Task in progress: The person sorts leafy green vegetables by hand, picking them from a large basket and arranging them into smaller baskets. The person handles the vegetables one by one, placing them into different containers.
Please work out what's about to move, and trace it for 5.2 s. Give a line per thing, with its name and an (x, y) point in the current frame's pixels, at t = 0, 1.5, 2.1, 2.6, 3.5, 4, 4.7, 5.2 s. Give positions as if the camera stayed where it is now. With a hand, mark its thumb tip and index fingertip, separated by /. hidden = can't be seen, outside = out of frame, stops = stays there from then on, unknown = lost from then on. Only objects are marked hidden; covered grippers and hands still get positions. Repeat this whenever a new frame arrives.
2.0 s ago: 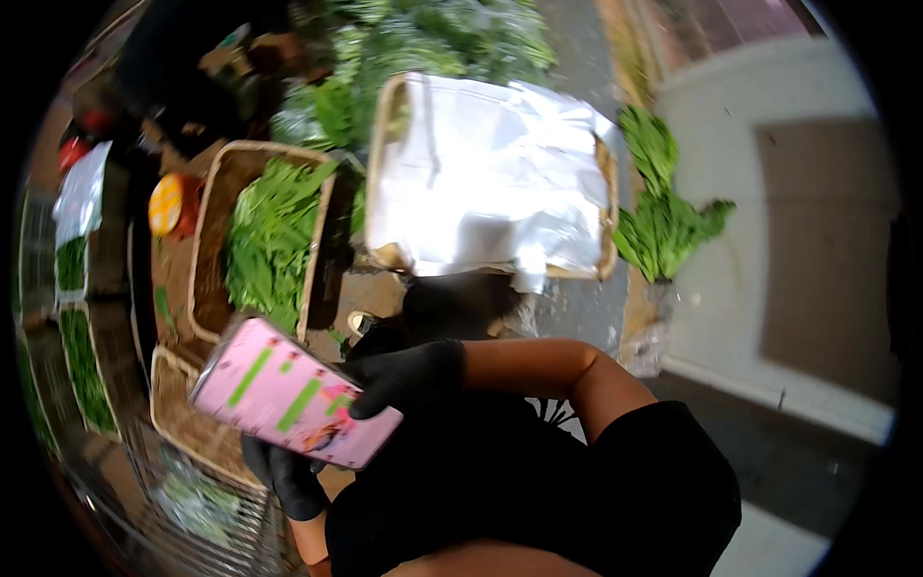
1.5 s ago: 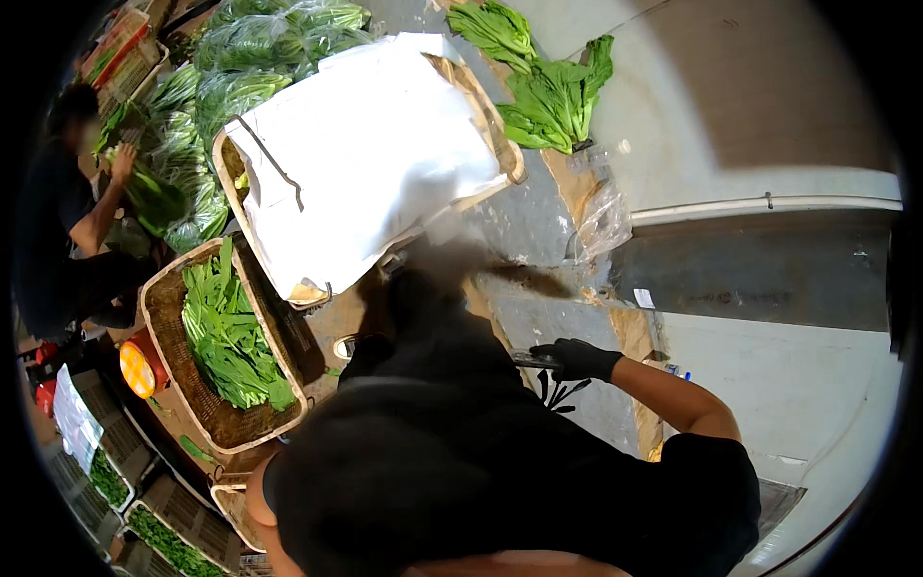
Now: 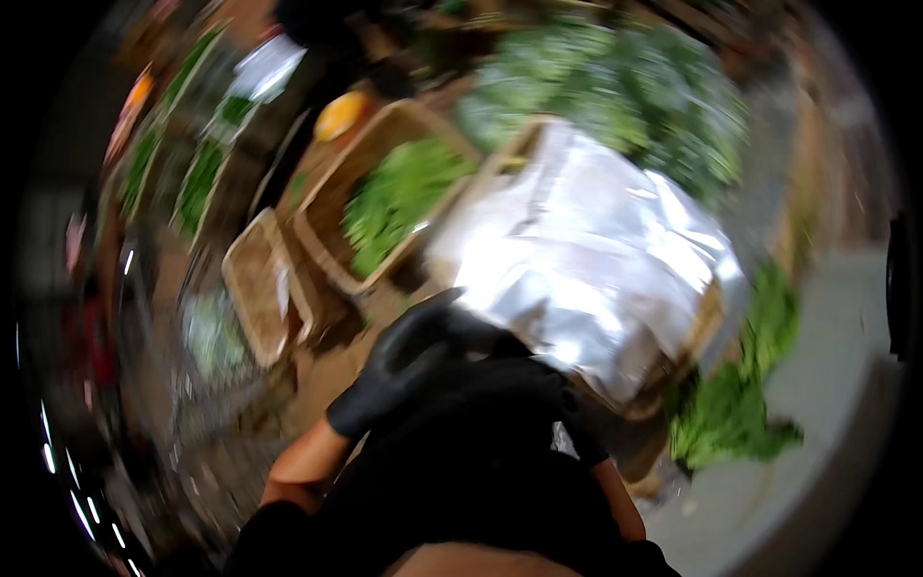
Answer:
bunch of leafy greens: hidden hidden (379, 228) (376, 226) (286, 256) (282, 267) (306, 242) (336, 222)
left hand: (441, 351)/(446, 296) (300, 283)/(300, 274) (336, 252)/(333, 245) (382, 230)/(389, 235) (300, 247)/(298, 242) (290, 262)/(293, 253) (323, 246)/(324, 239) (350, 238)/(355, 233)
right hand: (552, 404)/(551, 391) (381, 266)/(377, 249) (388, 237)/(381, 226) (382, 232)/(373, 215) (376, 212)/(377, 214) (373, 262)/(368, 259) (367, 179)/(366, 168) (360, 240)/(359, 233)

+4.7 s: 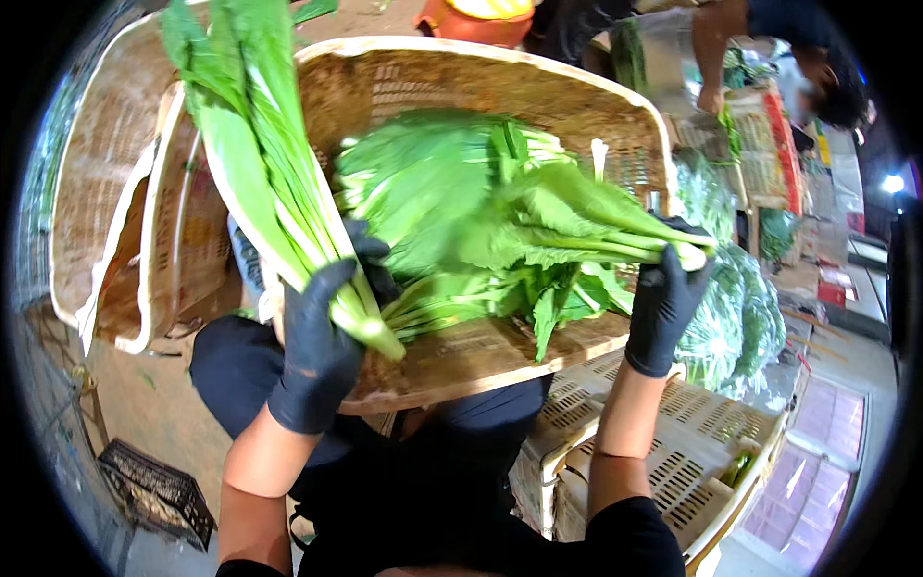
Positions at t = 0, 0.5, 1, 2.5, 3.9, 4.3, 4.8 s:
bunch of leafy greens: (274, 173) (399, 179) (227, 202) (383, 170) (179, 197) (202, 197) (239, 179)
left hand: (338, 266)/(348, 225) (408, 265)/(419, 256) (220, 286)/(261, 160) (366, 268)/(385, 246) (124, 266)/(182, 170) (136, 272)/(191, 176) (184, 282)/(256, 196)
right hand: (663, 251)/(685, 228) (438, 305)/(449, 284) (404, 331)/(401, 303) (402, 384)/(378, 341) (344, 277)/(343, 269) (595, 189)/(604, 151) (529, 227)/(540, 205)

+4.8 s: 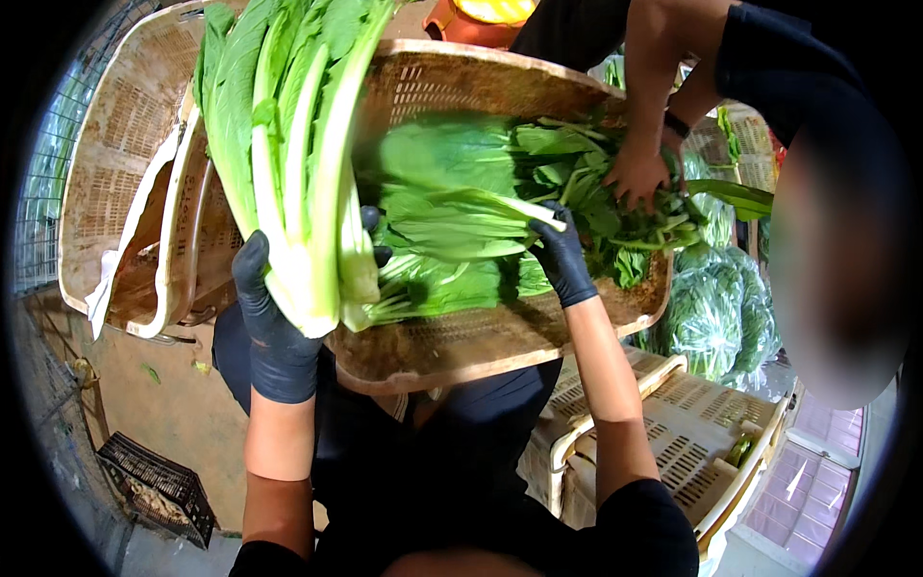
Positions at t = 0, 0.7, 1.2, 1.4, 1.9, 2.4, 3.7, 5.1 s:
bunch of leafy greens: (293, 159) (296, 164) (301, 175) (320, 172) (355, 201) (354, 262) (443, 378) (671, 226)
left hand: (241, 242)/(306, 175) (282, 228)/(343, 168) (266, 232)/(335, 170) (309, 244)/(374, 203) (403, 321)/(428, 289) (428, 371)/(405, 326) unknown
right hand: (538, 222)/(547, 203) (581, 256)/(593, 235) (524, 263)/(521, 225) (573, 244)/(567, 231) (557, 275)/(541, 266) (444, 359)/(448, 312) unknown

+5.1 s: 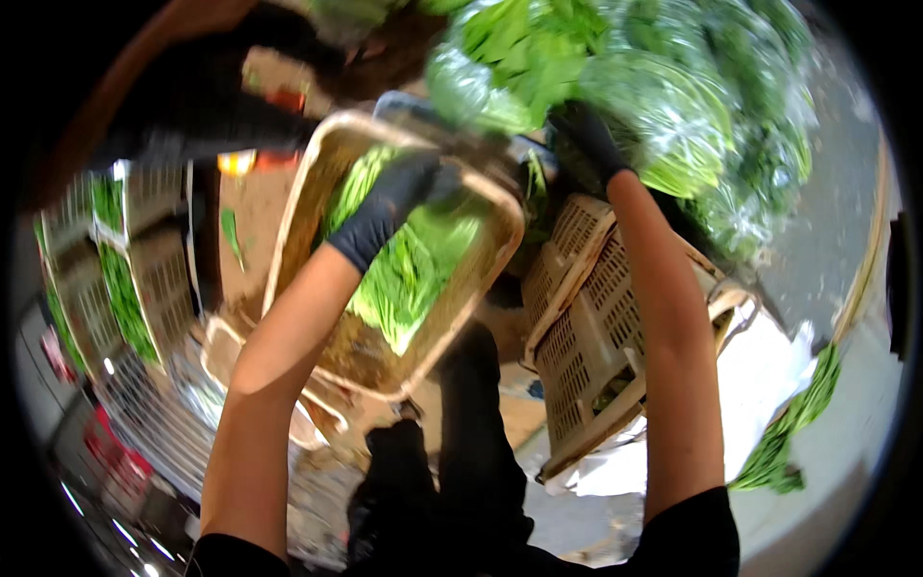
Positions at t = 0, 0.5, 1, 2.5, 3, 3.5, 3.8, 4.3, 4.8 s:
bunch of leafy greens: hidden hidden (387, 296) (380, 362) (378, 361) (375, 375) (376, 386) (409, 398) (365, 389)
left hand: (424, 155)/(436, 152) (373, 406)/(375, 395) (377, 413)/(381, 405) (388, 401)/(403, 387) (392, 411)/(410, 393) (383, 417)/(402, 406) (371, 436)/(394, 423) (395, 458)/(422, 448) (382, 432)/(396, 417)
right hand: (546, 114)/(565, 97) (408, 339)/(400, 331) (408, 339)/(402, 334) (462, 374)/(465, 359) (445, 375)/(452, 366) (410, 402)/(412, 384) (428, 315)/(432, 296) (352, 258)/(349, 244) (377, 412)/(360, 402)

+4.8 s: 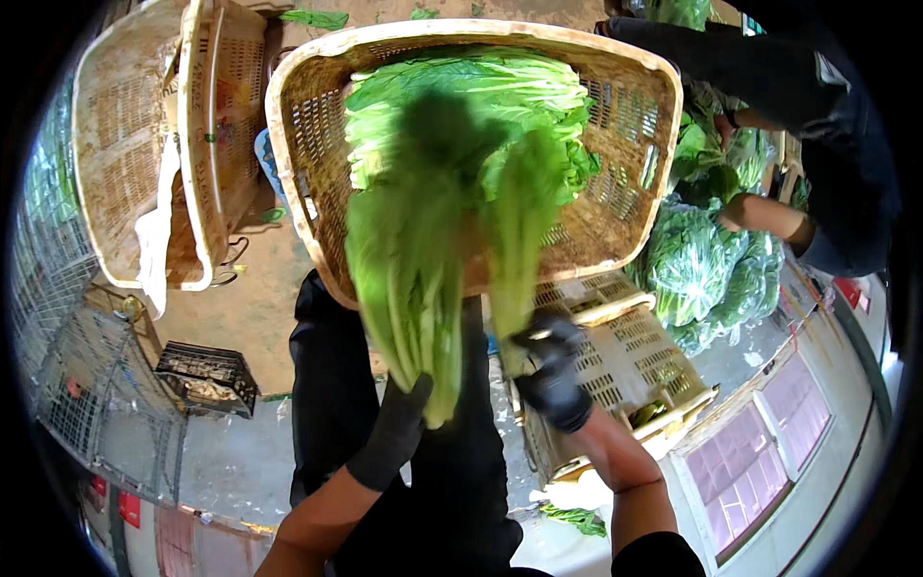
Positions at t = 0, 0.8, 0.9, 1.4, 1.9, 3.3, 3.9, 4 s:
bunch of leafy greens: (411, 288) (618, 367) (642, 390) (716, 328) (695, 173) hidden hidden hidden
bunch of leafy greens: hidden hidden hidden hidden (524, 83) (501, 83) (523, 156) (498, 144)
left hand: (425, 377)/(423, 354) (565, 472)/(556, 414) (627, 488)/(612, 427) (744, 328)/(707, 311) (395, 355)/(397, 336) (441, 182)/(458, 176) (463, 190)/(516, 197) (448, 173)/(499, 186)
right hand: (506, 358)/(513, 335) (609, 421)/(607, 428) (619, 446)/(628, 438) (742, 305)/(736, 283) (642, 168)/(663, 147) (556, 106)/(580, 88) (546, 266)/(575, 259) (484, 253)/(496, 235)

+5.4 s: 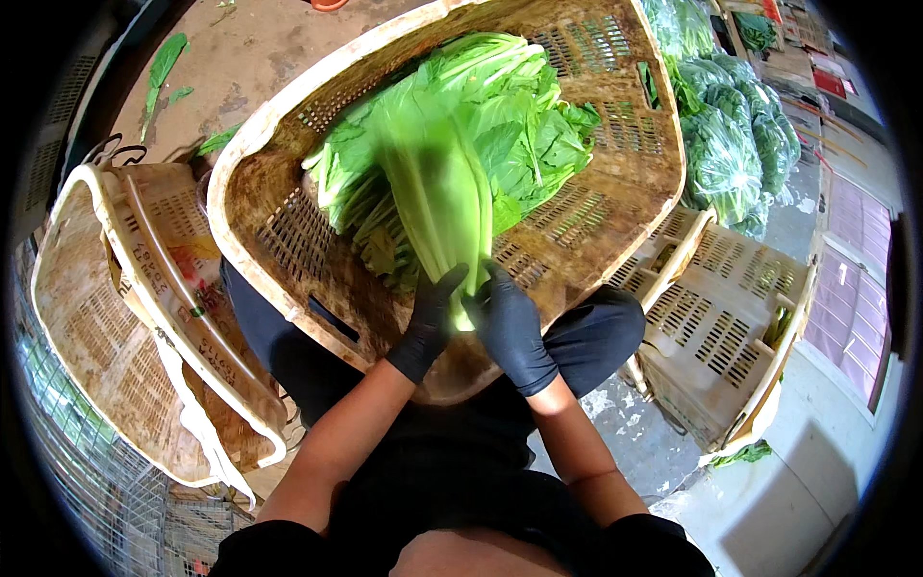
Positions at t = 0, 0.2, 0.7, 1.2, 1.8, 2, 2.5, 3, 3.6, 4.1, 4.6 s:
bunch of leafy greens: (437, 202) (443, 196) (438, 213) (444, 213) (449, 223) (440, 219) (409, 239) (436, 279) (430, 267) (439, 233) (447, 214)
left hand: (454, 266)/(457, 251) (466, 271)/(461, 250) (460, 282)/(451, 260) (468, 279)/(457, 252) (480, 289)/(468, 257) (469, 278)/(457, 254) (411, 339)/(414, 310) (429, 389)/(425, 370) (427, 376)/(432, 362) (455, 327)/(452, 305) (449, 275)/(444, 260)
right hand: (465, 301)/(486, 268) (476, 289)/(492, 267) (481, 303)/(492, 296) (478, 303)/(499, 298) (491, 311)/(508, 304) (491, 324)/(505, 316) (571, 290)/(574, 276) (500, 43)/(520, 33) (547, 70)/(549, 55) (691, 226)/(706, 173) (464, 303)/(481, 271)

